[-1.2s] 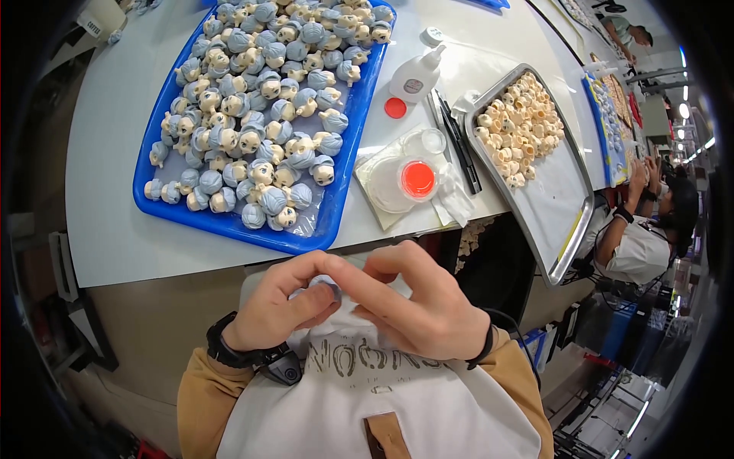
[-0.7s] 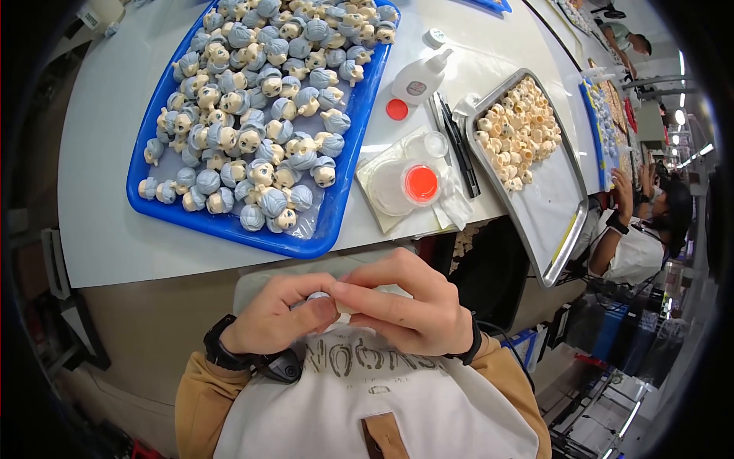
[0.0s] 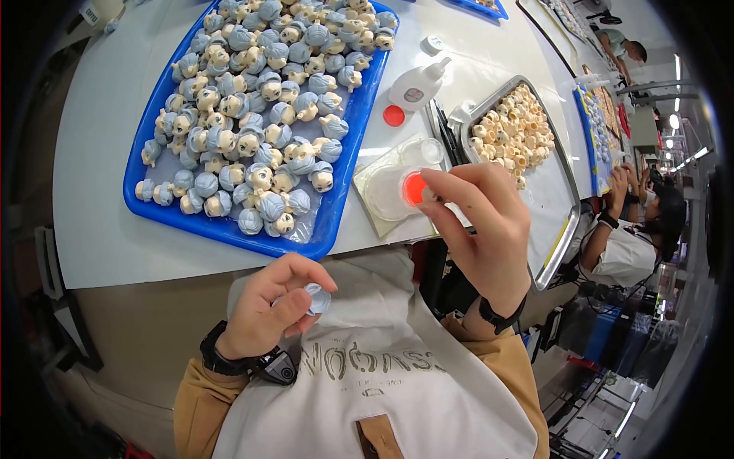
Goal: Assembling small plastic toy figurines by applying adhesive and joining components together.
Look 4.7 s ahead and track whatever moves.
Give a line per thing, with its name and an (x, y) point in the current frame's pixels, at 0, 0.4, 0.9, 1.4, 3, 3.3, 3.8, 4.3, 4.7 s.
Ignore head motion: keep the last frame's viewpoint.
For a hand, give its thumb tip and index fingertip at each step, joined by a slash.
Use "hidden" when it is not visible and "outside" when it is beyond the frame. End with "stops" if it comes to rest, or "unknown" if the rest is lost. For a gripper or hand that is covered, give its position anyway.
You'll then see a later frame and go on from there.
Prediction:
light blue figurine hair cap: (317, 298) (316, 276) (338, 284) hidden hidden hidden hidden hidden hidden
cream figurine head: (431, 195) (430, 193) (355, 291) hidden hidden hidden hidden hidden hidden
light blue figurine hair cap: hidden (282, 293) (296, 288) (299, 295) (332, 306) (326, 305) (330, 280) (323, 271) (344, 282)
cream figurine head: hidden hidden hidden hidden hidden hidden (429, 192) (441, 199) (358, 293)
left hand: (307, 294)/(331, 274) (308, 293)/(327, 255) (335, 303)/(335, 262) (345, 299)/(343, 268) (344, 327)/(368, 296) (337, 318)/(360, 292) (330, 301)/(336, 246) (311, 293)/(312, 246) (329, 293)/(347, 253)
right hand: (430, 201)/(435, 179) (428, 204)/(437, 181) (359, 303)/(365, 275) (331, 331)/(322, 279) (353, 338)/(353, 316) (362, 330)/(359, 314) (431, 202)/(439, 180) (433, 218)/(448, 199) (357, 311)/(364, 284)

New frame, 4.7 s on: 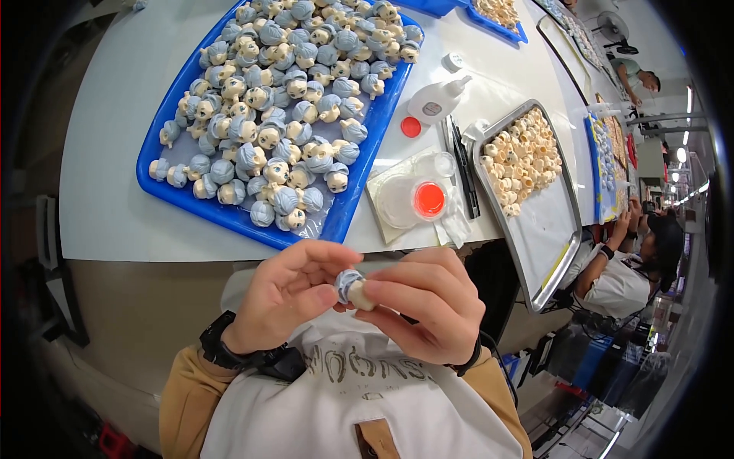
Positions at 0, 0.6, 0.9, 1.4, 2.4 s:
light blue figurine hair cap: (347, 283) (332, 328) hidden hidden hidden
cream figurine head: (361, 295) (331, 317) hidden hidden hidden
left hand: (332, 292)/(353, 255) (325, 324)/(332, 262) (302, 312)/(299, 259) (169, 288)/(142, 246) (192, 213)/(193, 226)
right hand: (357, 313)/(369, 286) (318, 334)/(330, 296) (316, 352)/(310, 289) (361, 333)/(371, 274) (171, 269)/(148, 253)

